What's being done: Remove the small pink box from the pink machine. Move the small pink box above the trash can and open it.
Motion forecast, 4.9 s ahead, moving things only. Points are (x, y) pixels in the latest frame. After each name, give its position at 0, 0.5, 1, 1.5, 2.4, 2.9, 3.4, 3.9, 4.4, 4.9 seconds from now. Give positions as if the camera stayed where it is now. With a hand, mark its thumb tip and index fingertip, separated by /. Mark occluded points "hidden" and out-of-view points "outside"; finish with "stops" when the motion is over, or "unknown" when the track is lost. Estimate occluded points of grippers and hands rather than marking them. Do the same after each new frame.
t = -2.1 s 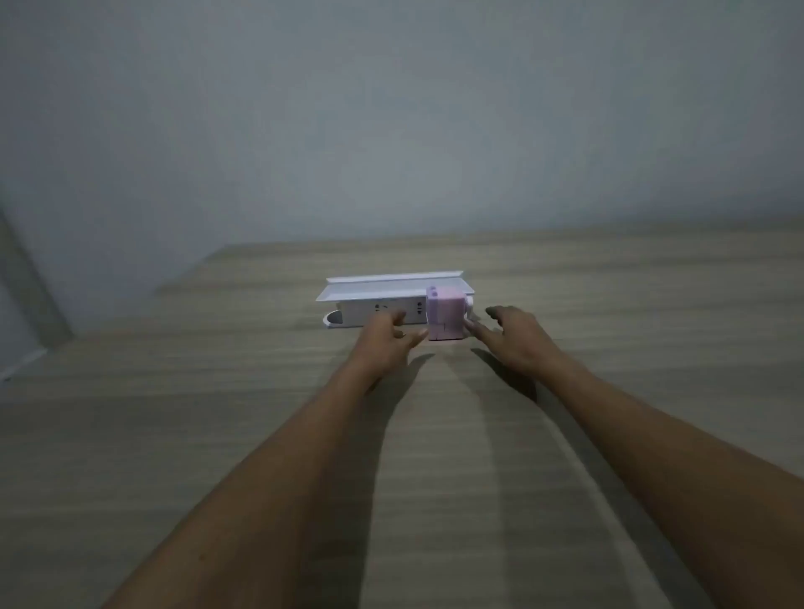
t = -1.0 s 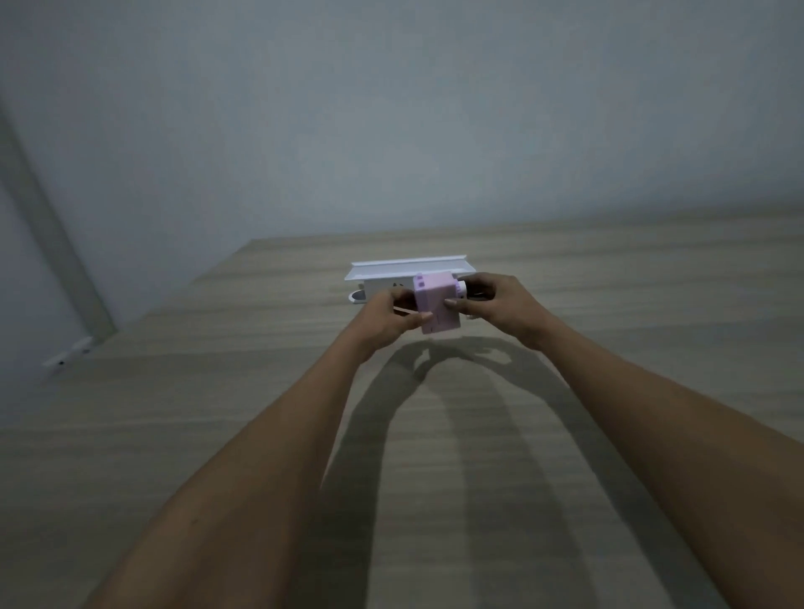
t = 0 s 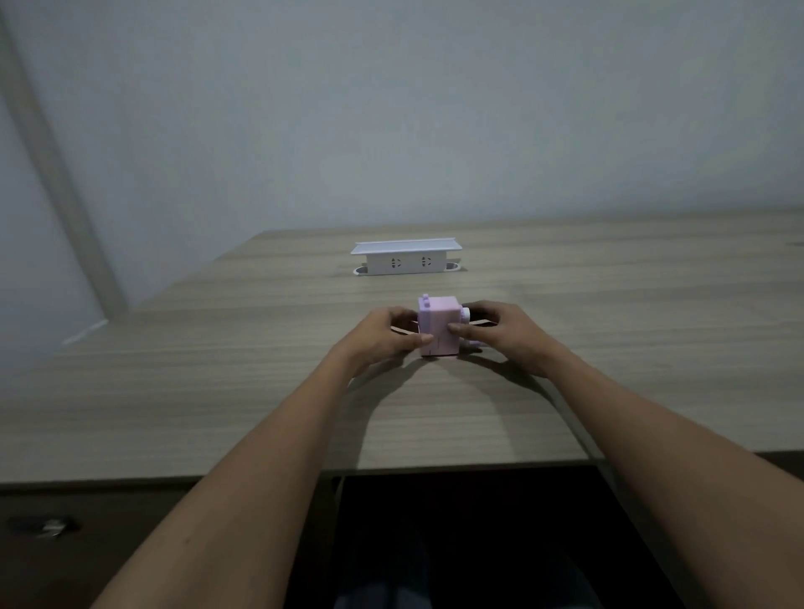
small pink box (shavings drawer): hidden (432, 346) (389, 340) (417, 258) outside outside outside outside outside outside
left hand: (428, 341)/(425, 324) (426, 351)/(422, 328) (377, 352)/(371, 327) (407, 275)/(397, 251) outside outside outside outside outside outside
right hand: (455, 331)/(451, 314) (454, 341)/(447, 325) (454, 343)/(448, 327) (457, 263)/(460, 239) outside outside outside outside outside outside

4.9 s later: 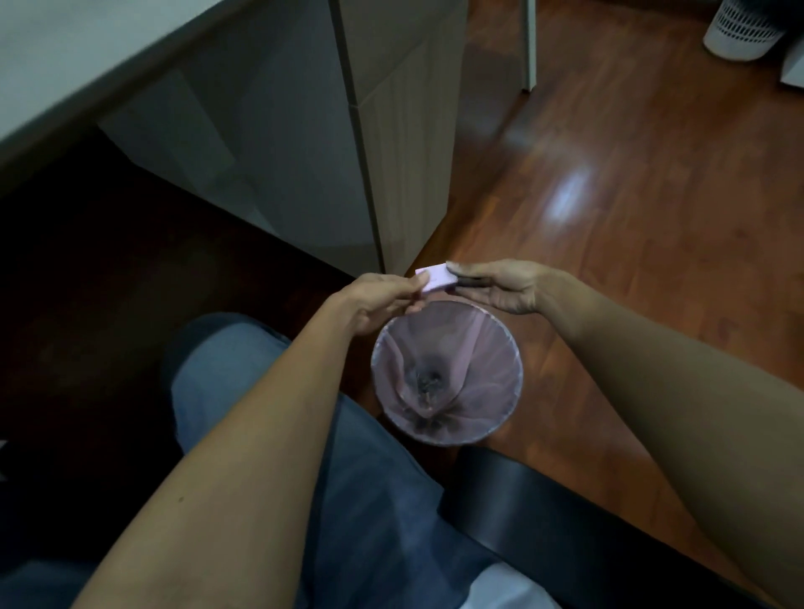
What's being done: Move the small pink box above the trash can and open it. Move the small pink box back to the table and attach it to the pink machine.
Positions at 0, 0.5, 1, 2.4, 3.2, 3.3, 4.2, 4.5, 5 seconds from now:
small pink box (shavings drawer): (436, 278) (407, 218) outside hidden outside outside outside hidden hidden
left hand: (427, 280)/(425, 292) (400, 248)/(392, 217) (332, 4)/outside unknown
right hand: (455, 276)/(447, 276) (432, 236)/(424, 207) outside unknown

